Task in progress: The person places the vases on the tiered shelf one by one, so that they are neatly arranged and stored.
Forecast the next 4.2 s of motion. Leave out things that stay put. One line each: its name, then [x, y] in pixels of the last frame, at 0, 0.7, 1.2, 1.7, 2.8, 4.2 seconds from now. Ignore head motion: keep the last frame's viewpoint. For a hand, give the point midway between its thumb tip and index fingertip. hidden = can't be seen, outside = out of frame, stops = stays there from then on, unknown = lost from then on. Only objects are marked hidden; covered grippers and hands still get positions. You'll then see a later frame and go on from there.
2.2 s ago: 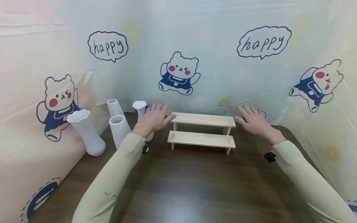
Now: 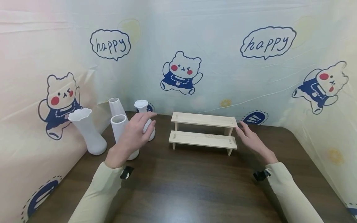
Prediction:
white tapered textured vase with round mouth: [120, 131] [120, 131] [120, 131] [120, 131] [128, 138] [141, 137]
left hand: [150, 119] [129, 116] [118, 113] [115, 113] [116, 118] [135, 117]
right hand: [234, 124] [230, 128] [227, 130] [226, 138] stops

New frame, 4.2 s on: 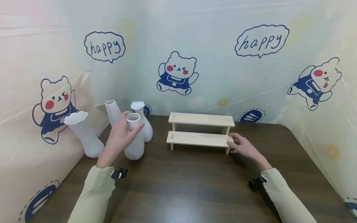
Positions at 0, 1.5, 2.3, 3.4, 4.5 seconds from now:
white tapered textured vase with round mouth: [134, 139] [160, 128] [174, 126] [196, 122] [208, 123]
left hand: [131, 119] [153, 107] [170, 103] [194, 101] [208, 105]

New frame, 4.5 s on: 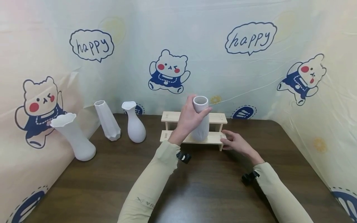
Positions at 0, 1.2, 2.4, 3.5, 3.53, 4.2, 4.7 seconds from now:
left hand: [200, 103] [203, 102] [181, 106] [151, 108] [150, 108] [129, 103] [121, 105]

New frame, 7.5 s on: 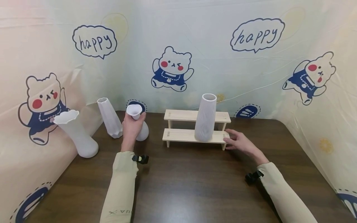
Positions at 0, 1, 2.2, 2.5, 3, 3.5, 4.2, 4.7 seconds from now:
white bulb vase with narrow neck: [139, 124] [139, 126] [143, 122] [145, 122] [153, 124] [157, 119] [168, 116] [176, 115]
left hand: [133, 111] [135, 111] [140, 105] [141, 105] [150, 107] [156, 105] [167, 101] [176, 100]

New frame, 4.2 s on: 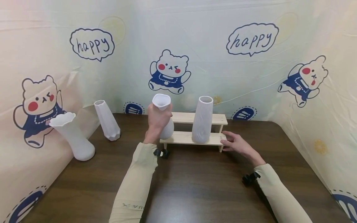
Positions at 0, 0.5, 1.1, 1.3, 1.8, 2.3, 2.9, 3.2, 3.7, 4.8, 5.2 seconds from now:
white bulb vase with narrow neck: [165, 118] [173, 117] [181, 117] [182, 118] stops
left hand: [165, 103] [173, 102] [181, 103] [183, 103] [186, 106] [186, 104] [183, 106] [181, 108] [174, 112] [137, 108] [116, 105]

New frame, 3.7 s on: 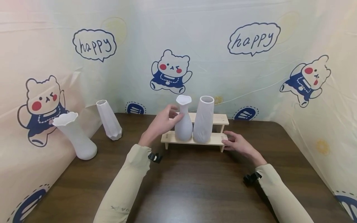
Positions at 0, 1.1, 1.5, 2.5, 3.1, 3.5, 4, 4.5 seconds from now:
left hand: [175, 112] [138, 108] [118, 105] [61, 102] [56, 106] [59, 112] [59, 115] [61, 117]

